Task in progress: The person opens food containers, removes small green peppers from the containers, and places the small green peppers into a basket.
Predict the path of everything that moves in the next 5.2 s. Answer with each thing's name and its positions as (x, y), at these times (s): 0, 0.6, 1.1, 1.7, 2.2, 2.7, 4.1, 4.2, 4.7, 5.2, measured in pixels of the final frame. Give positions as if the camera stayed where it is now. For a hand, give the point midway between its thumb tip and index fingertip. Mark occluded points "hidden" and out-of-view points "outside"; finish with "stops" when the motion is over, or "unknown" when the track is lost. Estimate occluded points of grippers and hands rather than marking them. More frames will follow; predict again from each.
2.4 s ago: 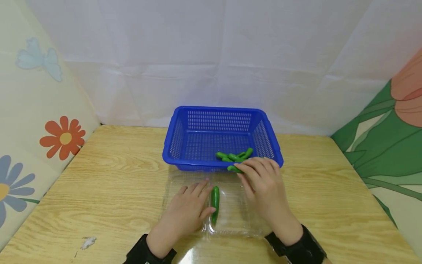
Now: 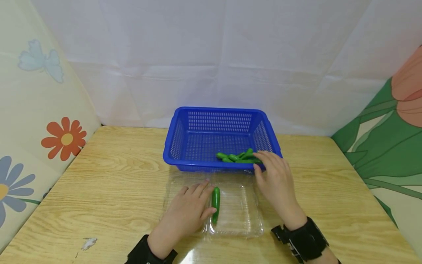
small green pepper: (216, 204) (216, 204) (216, 204) (216, 204) (216, 204) (216, 204) (218, 204) (219, 205) (224, 207) (225, 208)
right hand: (264, 160) (258, 163) (248, 172) (237, 181) (233, 194) (228, 207) (227, 206) (227, 207) (230, 207) (233, 210)

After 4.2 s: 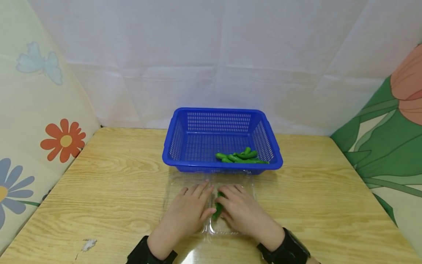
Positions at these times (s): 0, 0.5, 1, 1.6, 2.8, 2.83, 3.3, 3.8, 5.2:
small green pepper: (219, 205) (223, 208) (225, 209) (229, 196) (228, 179) (230, 178) (244, 164) (251, 162) (249, 157)
right hand: (227, 207) (229, 207) (232, 210) (236, 199) (237, 180) (238, 179) (253, 164) (260, 162) (263, 160)

